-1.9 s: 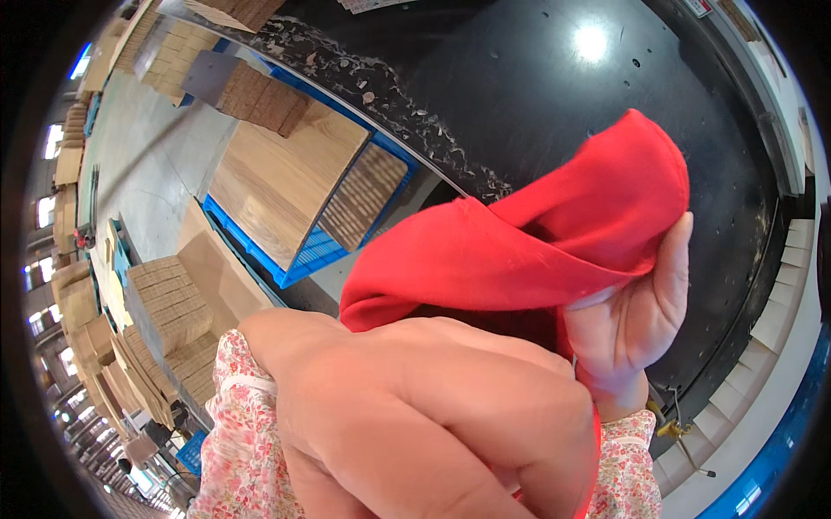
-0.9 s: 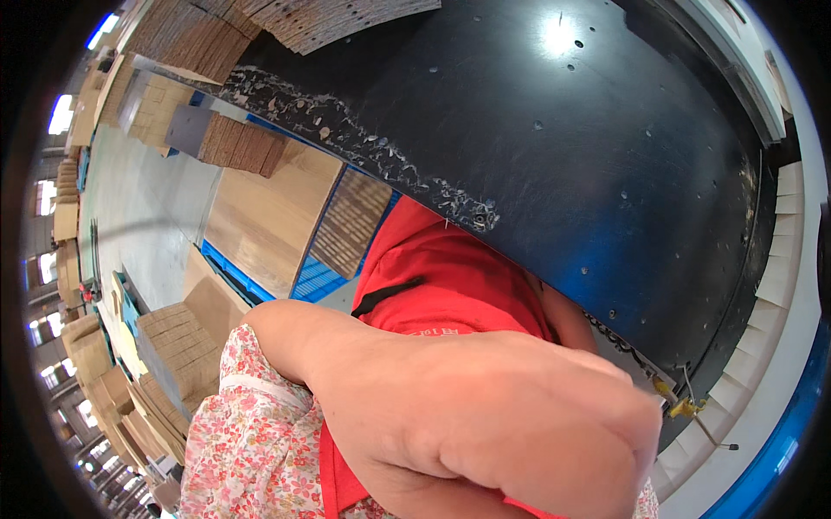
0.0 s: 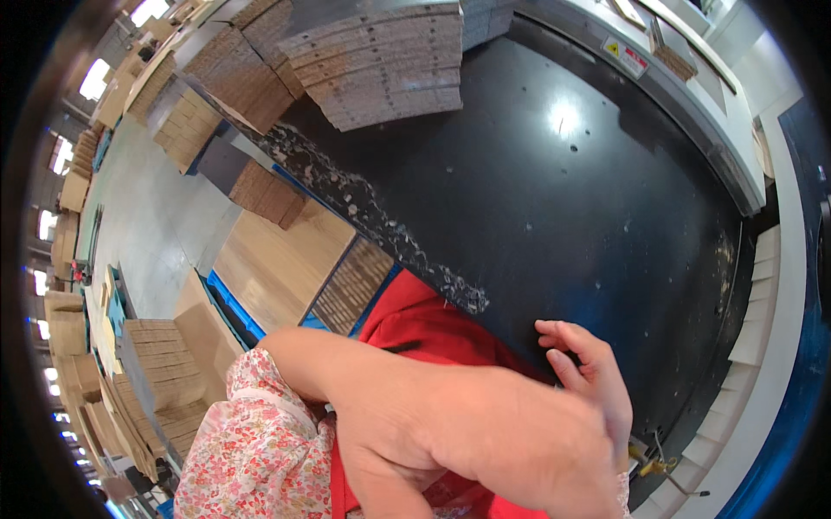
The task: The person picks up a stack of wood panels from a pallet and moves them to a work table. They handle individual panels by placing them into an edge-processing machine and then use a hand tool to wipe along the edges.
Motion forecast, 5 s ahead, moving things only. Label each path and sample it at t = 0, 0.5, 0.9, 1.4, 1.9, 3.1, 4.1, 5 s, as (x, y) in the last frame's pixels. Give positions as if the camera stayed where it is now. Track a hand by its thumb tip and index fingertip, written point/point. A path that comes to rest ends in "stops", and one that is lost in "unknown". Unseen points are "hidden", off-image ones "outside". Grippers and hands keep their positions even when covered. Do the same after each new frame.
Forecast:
stack of black drilled panels: (379, 65) (379, 65) (379, 65) (379, 65) (392, 53) (331, 122) (293, 151) (240, 283)
left hand: outside outside/(484, 514) outside/(490, 512) (234, 100)/(284, 95) (305, 85)/(346, 80) (260, 143)/(295, 145) (274, 185)/(300, 175) (248, 312)/(255, 294)
right hand: (549, 357)/(548, 327) (548, 339)/(540, 322) (549, 336)/(540, 321) (568, 133)/(544, 137) (482, 62)/(460, 74) (386, 196)/(399, 188) (357, 182)/(336, 178) (275, 277)/(282, 267)

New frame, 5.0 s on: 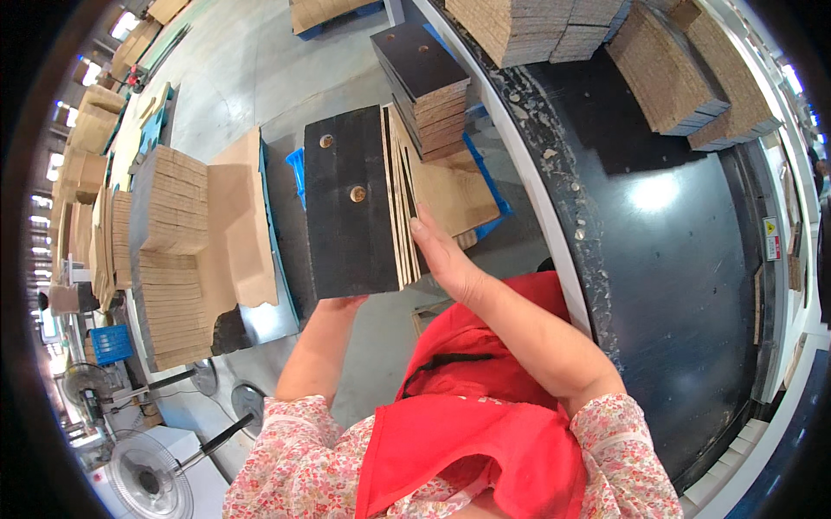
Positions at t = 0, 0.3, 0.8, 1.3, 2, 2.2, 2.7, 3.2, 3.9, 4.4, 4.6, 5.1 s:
stack of black drilled panels: (360, 201) (362, 200) (373, 194) (390, 188) (390, 184) (381, 186) (385, 192) (382, 190) (381, 155) (373, 122) stops
left hand: (342, 233)/(360, 216) (354, 227)/(368, 217) (359, 214)/(374, 203) (367, 209)/(379, 203) (334, 203)/(361, 189) (345, 198)/(367, 187) (403, 262)/(398, 245) (410, 248)/(400, 244) (408, 222)/(378, 213) (405, 186)/(377, 177) (404, 183)/(378, 172) (403, 171)/(382, 160)
right hand: (414, 222)/(409, 205) (409, 204)/(400, 200) (416, 193)/(401, 191) (423, 210)/(411, 194) (416, 160)/(411, 160) (397, 165)/(402, 153) (442, 229)/(450, 201) (451, 236)/(453, 210) (453, 239)/(456, 220) (458, 238)/(457, 223) stops

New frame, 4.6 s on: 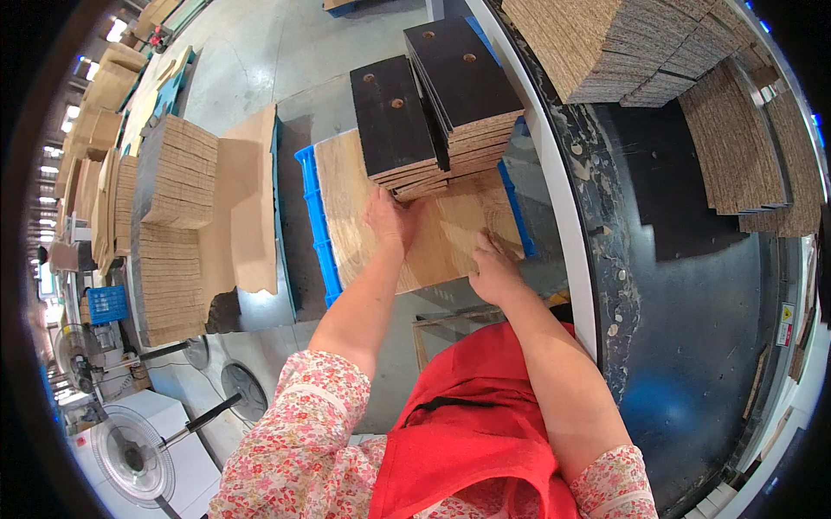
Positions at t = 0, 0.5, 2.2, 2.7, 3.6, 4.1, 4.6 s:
left hand: (423, 200)/(395, 184) (424, 189)/(401, 172) (350, 114)/(398, 117) (354, 150)/(391, 141) (417, 205)/(396, 192) (433, 198)/(395, 167) (399, 225)/(393, 208)
right hand: (475, 270)/(475, 254) (473, 272)/(476, 256) (469, 278)/(473, 259) (462, 282)/(472, 263) (472, 280)/(473, 267) (476, 341)/(480, 316) (654, 384)/(674, 360)

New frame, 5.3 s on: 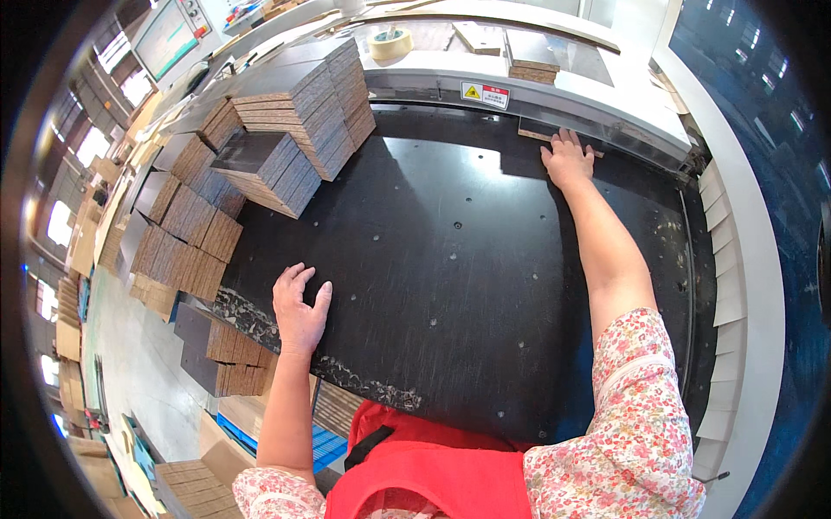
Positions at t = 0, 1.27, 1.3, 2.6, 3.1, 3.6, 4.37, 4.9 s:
black panel with two holes: (558, 135) (377, 284) (379, 285) (406, 272) stops
plain black panel: (249, 151) (243, 158) (243, 158) (624, 246) (629, 261) (592, 310) (598, 329) (597, 328)
left hand: (325, 288)/(309, 271) (382, 301)/(373, 265) (382, 301)/(372, 265) (357, 292)/(357, 257) unknown
right hand: (542, 152)/(553, 138) (276, 175)/(285, 150) (277, 172)/(285, 151) (671, 276)/(661, 276) (675, 292)/(663, 291) (625, 360)/(625, 363) (617, 389)/(616, 396) (618, 388)/(618, 397)

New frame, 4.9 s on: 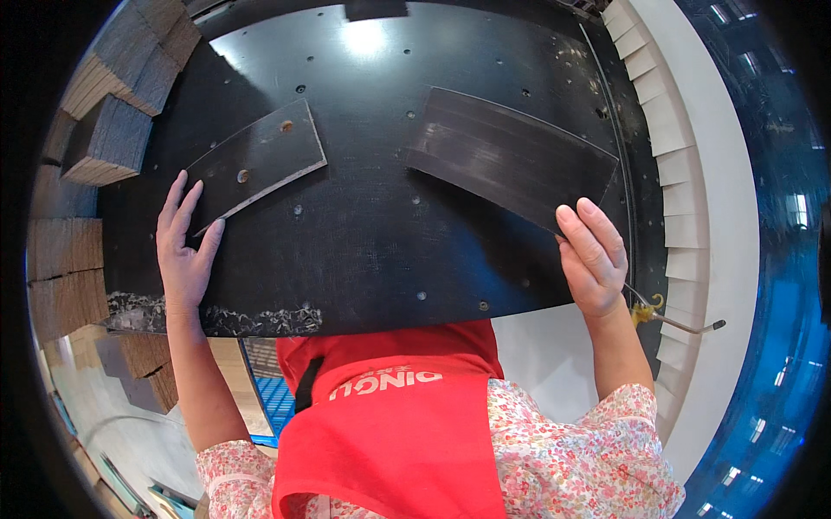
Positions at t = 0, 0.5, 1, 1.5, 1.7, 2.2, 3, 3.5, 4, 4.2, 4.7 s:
black panel with two holes: (255, 163) (256, 163) (257, 162) (255, 164) (256, 165) (246, 176) (245, 182) (244, 182) (246, 177) (255, 163) (232, 168)
plain black panel: (512, 157) (502, 172) (484, 185) (507, 189) (542, 135) (564, 19) (569, 1) (568, 2) outside (571, 16) outside
right hand: (560, 231)/(564, 243) (548, 222)/(552, 198) (508, 224)/(502, 213) (526, 226)/(523, 212) (554, 171)/(551, 161) (556, 43)/(551, 42) (529, 12)/(549, 25) (524, 7)/(548, 24) (520, 2)/(548, 20) (534, 10)/(559, 27) (269, 188)/(260, 139)

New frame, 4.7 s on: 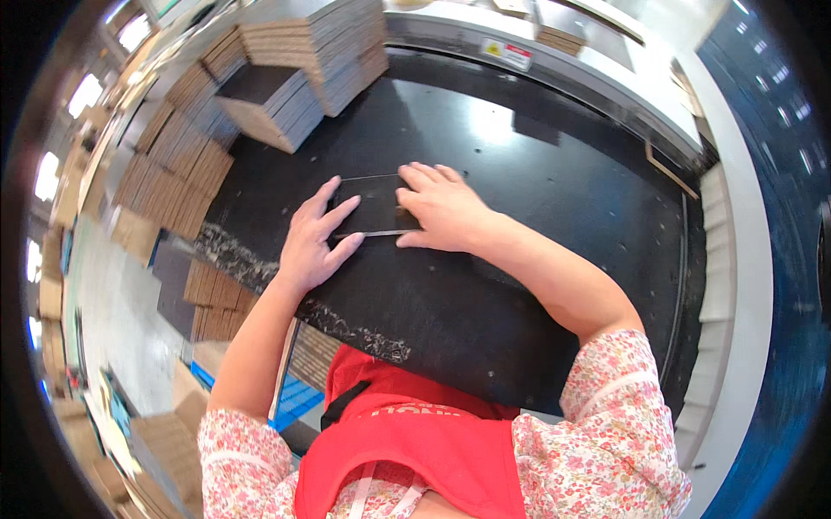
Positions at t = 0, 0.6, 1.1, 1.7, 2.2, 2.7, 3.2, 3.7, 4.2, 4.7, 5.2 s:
black panel with two holes: (380, 205) (666, 219) (691, 241) (690, 232) (696, 222) (709, 217) (712, 224) (696, 215) (680, 222) (672, 230) (557, 198)
right hand: (404, 237)/(412, 195) (647, 236)/(687, 209) (696, 238)/(704, 230) (697, 230)/(705, 227) (700, 221)/(708, 217) (702, 224)/(707, 230) (706, 231)/(710, 238) (698, 240)/(702, 235) (689, 253)/(687, 250) (684, 250)/(687, 246) (584, 194)/(579, 184)

